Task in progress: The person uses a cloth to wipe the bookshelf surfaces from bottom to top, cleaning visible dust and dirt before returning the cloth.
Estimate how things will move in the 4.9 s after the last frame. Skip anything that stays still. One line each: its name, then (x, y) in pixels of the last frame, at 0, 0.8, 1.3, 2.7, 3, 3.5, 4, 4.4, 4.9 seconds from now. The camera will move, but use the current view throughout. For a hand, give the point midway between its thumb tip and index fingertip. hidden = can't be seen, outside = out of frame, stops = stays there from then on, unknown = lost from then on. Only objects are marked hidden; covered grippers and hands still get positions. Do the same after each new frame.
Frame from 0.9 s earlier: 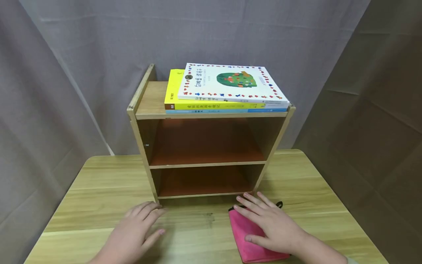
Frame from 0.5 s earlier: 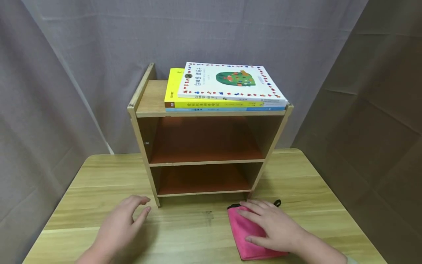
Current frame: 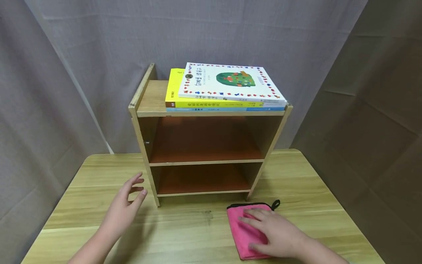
pink cloth with black trim: (255, 230) (254, 229) (254, 229) (253, 214) (254, 215) (258, 221) (256, 223) (252, 224) (241, 219)
left hand: (153, 180) (160, 172) stops
right hand: (250, 230) (250, 241) (252, 241) (258, 214) (256, 213) (257, 219) (257, 223) (256, 224) (249, 217)

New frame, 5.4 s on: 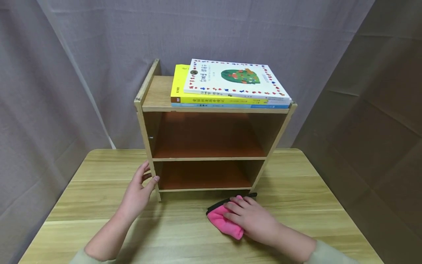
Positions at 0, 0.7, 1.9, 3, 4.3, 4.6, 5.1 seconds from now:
pink cloth with black trim: (229, 216) (233, 209) (231, 204) (228, 202) (224, 202) (221, 201) (211, 200)
right hand: (237, 218) (237, 213) (236, 211) (226, 207) (217, 206) (213, 204) (201, 200)

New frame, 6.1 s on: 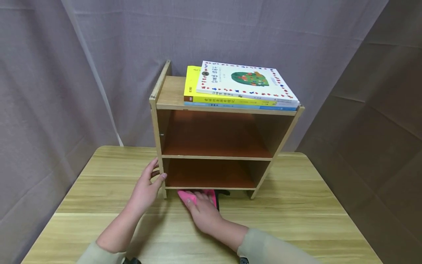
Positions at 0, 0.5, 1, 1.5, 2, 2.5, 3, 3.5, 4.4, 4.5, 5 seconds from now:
pink cloth with black trim: (198, 198) (193, 199) (187, 199) (184, 198) (184, 199) (183, 202) (184, 203) (184, 205) (189, 207) (193, 208) (212, 210)
right hand: (193, 193) (194, 193) (186, 192) (176, 192) (174, 196) (176, 200) (180, 206) (183, 209) (195, 216) (198, 218) (219, 222)

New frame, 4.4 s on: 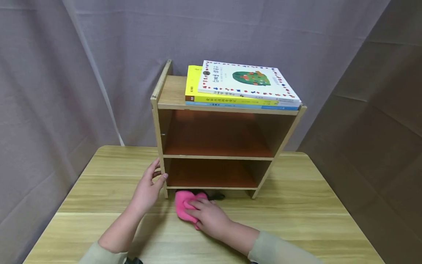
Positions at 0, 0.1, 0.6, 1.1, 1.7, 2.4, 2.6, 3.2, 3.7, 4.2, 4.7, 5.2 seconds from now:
pink cloth with black trim: (191, 207) (194, 208) (213, 210) (233, 211) (254, 209) (273, 208) (280, 206) (274, 202) (261, 203) (256, 201) stops
right hand: (196, 216) (200, 217) (220, 222) (239, 220) (261, 218) (283, 216) (287, 213) (283, 193) (273, 190) (266, 194) (260, 192) (262, 192)

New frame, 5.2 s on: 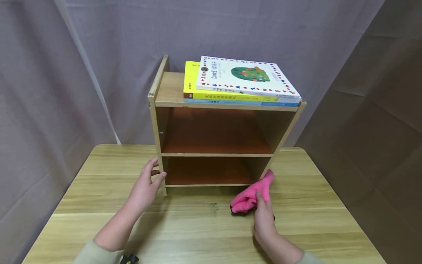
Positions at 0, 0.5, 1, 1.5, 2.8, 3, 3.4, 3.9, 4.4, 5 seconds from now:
pink cloth with black trim: (253, 195) (253, 194) (253, 195) (248, 195) (239, 190) (238, 190) (237, 190) (236, 190) (229, 190) (217, 190)
right hand: (261, 188) (263, 188) (263, 190) (255, 190) (231, 197) (228, 199) (225, 199) (224, 199) (216, 198) (206, 198)

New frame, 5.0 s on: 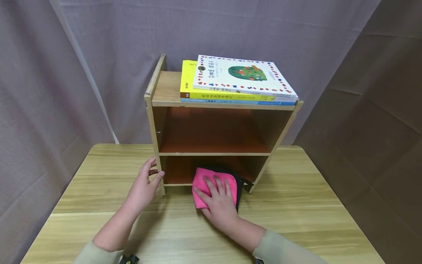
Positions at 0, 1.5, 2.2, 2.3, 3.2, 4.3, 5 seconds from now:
pink cloth with black trim: (216, 189) (189, 188) (188, 188) (188, 188) (189, 183) (180, 187) (174, 191)
left hand: (168, 163) (168, 161) (167, 141) (168, 138) stops
right hand: (204, 197) (177, 198) (181, 196) (181, 196) (181, 195) (183, 193) (176, 194)

